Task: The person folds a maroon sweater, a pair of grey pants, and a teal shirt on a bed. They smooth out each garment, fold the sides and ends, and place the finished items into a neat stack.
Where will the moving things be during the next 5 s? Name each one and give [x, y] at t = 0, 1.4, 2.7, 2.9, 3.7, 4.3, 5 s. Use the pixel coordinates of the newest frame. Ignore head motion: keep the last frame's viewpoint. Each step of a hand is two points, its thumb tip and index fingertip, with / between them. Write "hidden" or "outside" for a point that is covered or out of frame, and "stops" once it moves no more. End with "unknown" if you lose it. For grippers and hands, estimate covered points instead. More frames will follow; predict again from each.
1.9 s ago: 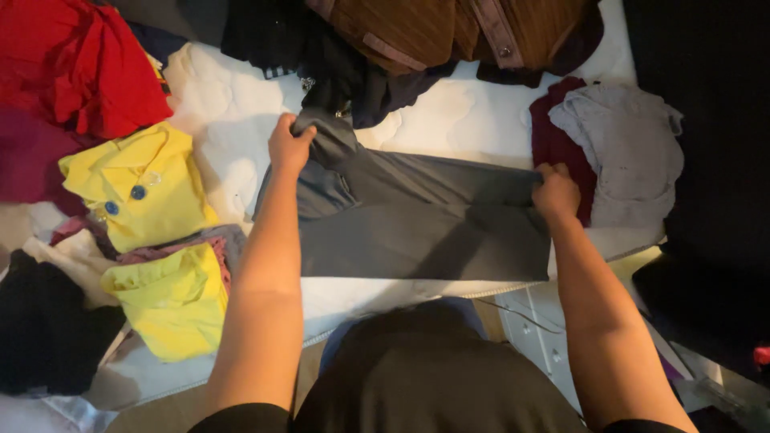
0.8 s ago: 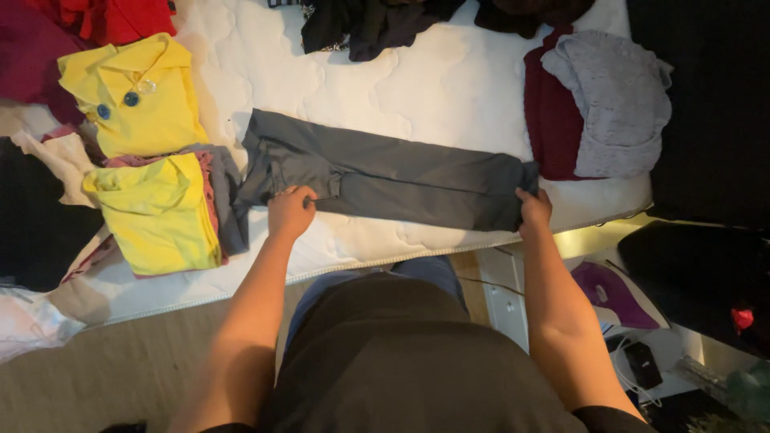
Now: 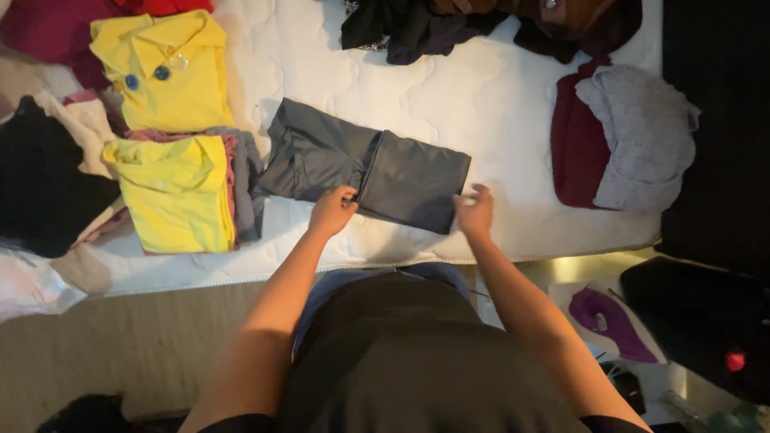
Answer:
dark grey garment: [367, 168] [308, 157] [192, 167] [199, 175] [209, 182] [175, 177] [175, 177]
left hand: [357, 207]/[353, 193] [294, 181]/[297, 187] [149, 199]/[143, 170] [157, 192]/[151, 179] [227, 205]/[199, 177] [239, 219]/[228, 184] [271, 145]/[266, 129]
right hand: [452, 197]/[470, 185] [291, 213]/[285, 165] [223, 156]/[220, 148] [235, 171]/[239, 164] [251, 207]/[239, 182] [308, 209]/[299, 183] [328, 148]/[326, 119]

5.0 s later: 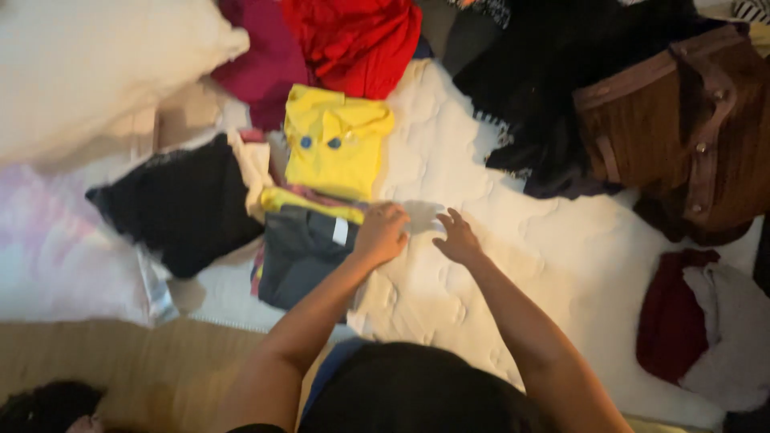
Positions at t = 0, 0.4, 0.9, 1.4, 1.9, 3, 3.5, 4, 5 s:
teal buttoned shirt: hidden outside outside outside [436, 99] [462, 286] [640, 293] [510, 262] [543, 278]
orange garment: hidden outside outside outside [467, 103] [458, 151] stops
left hand: [404, 234]/[406, 219] [416, 146]/[421, 120] [424, 114]/[420, 89] [424, 105]/[419, 80] [396, 87]/[404, 88] [456, 263]/[447, 258] unknown
right hand: [434, 241]/[438, 215] [434, 151]/[436, 120] outside [478, 68]/[494, 58] [441, 183]/[452, 168] [515, 278]/[511, 288] [769, 312]/[758, 334] [556, 351]/[580, 345] [557, 338]/[598, 331]

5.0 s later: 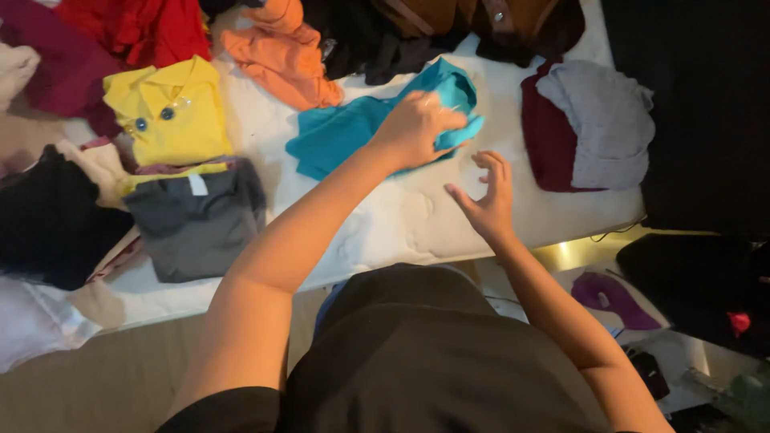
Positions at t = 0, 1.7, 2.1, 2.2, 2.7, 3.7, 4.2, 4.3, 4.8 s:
teal buttoned shirt: [379, 126] [344, 230] [346, 54] [390, 4] [379, 100] [357, 66] [351, 102] [361, 116] [379, 180]
left hand: [450, 152]/[460, 133] [296, 265]/[292, 258] [60, 12]/outside [31, 47]/outside [263, 200]/[266, 191] [135, 70]/[127, 60] [236, 171]/[248, 167] [270, 193]/[278, 190] [308, 263]/[308, 267]
right hand: [449, 186]/[474, 160] [490, 256]/[489, 243] outside outside [495, 171]/[494, 169] [595, 6]/outside [549, 119]/[548, 116] [523, 147]/[521, 145] [499, 235]/[499, 230]

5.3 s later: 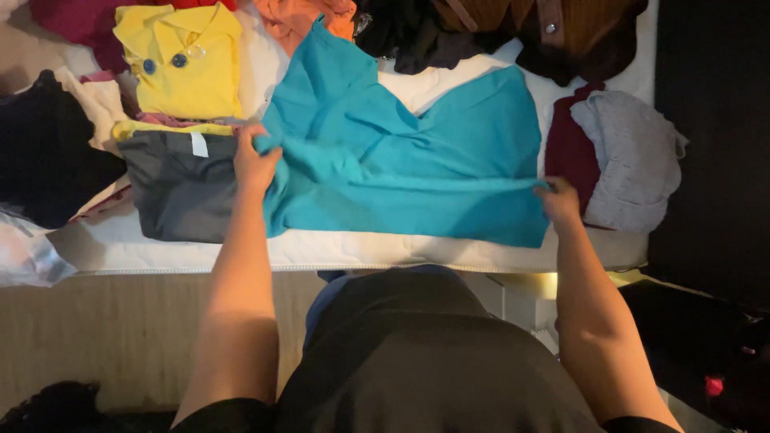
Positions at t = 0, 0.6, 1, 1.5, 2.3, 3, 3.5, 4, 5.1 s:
teal buttoned shirt: [403, 162] [398, 156] [401, 160] [397, 161] [414, 161] [405, 174] [400, 179] [359, 181] [355, 189]
left hand: [277, 154]/[267, 137] [324, 220]/[321, 205] [326, 147]/[324, 141] [338, 62]/[350, 41] [310, 134]/[321, 122] [310, 214]/[319, 202] [344, 222]/[349, 215] [357, 208]/[355, 201] [363, 207]/[366, 183]
right hand: [532, 190]/[537, 182] [497, 229]/[505, 213] [517, 166]/[519, 159] [487, 98]/[476, 75] [552, 169]/[550, 154] [528, 212]/[538, 204] [515, 197]/[518, 186] [396, 216]/[399, 189] [443, 212]/[449, 209]

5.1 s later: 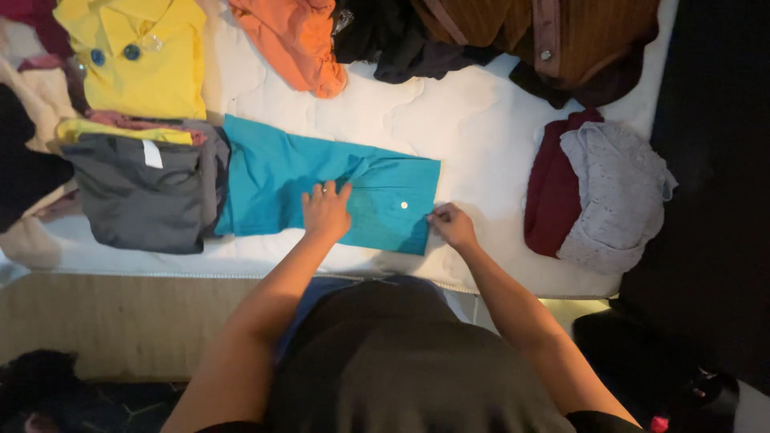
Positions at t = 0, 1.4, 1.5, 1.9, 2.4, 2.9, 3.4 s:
teal buttoned shirt: [337, 190] [278, 167] [278, 167] [287, 184] [319, 188] [179, 170] [121, 172]
left hand: [342, 212]/[347, 187] [261, 202]/[260, 195] [270, 207]/[276, 197] [245, 208]/[255, 187] [287, 194]/[289, 178] [135, 189]/[147, 163] [131, 207]/[79, 173]
right hand: [427, 220]/[434, 217] [260, 228]/[255, 185] [270, 226]/[263, 183] [309, 176]/[306, 173] [337, 198]/[344, 187] [211, 191]/[215, 167] [219, 204]/[232, 162]

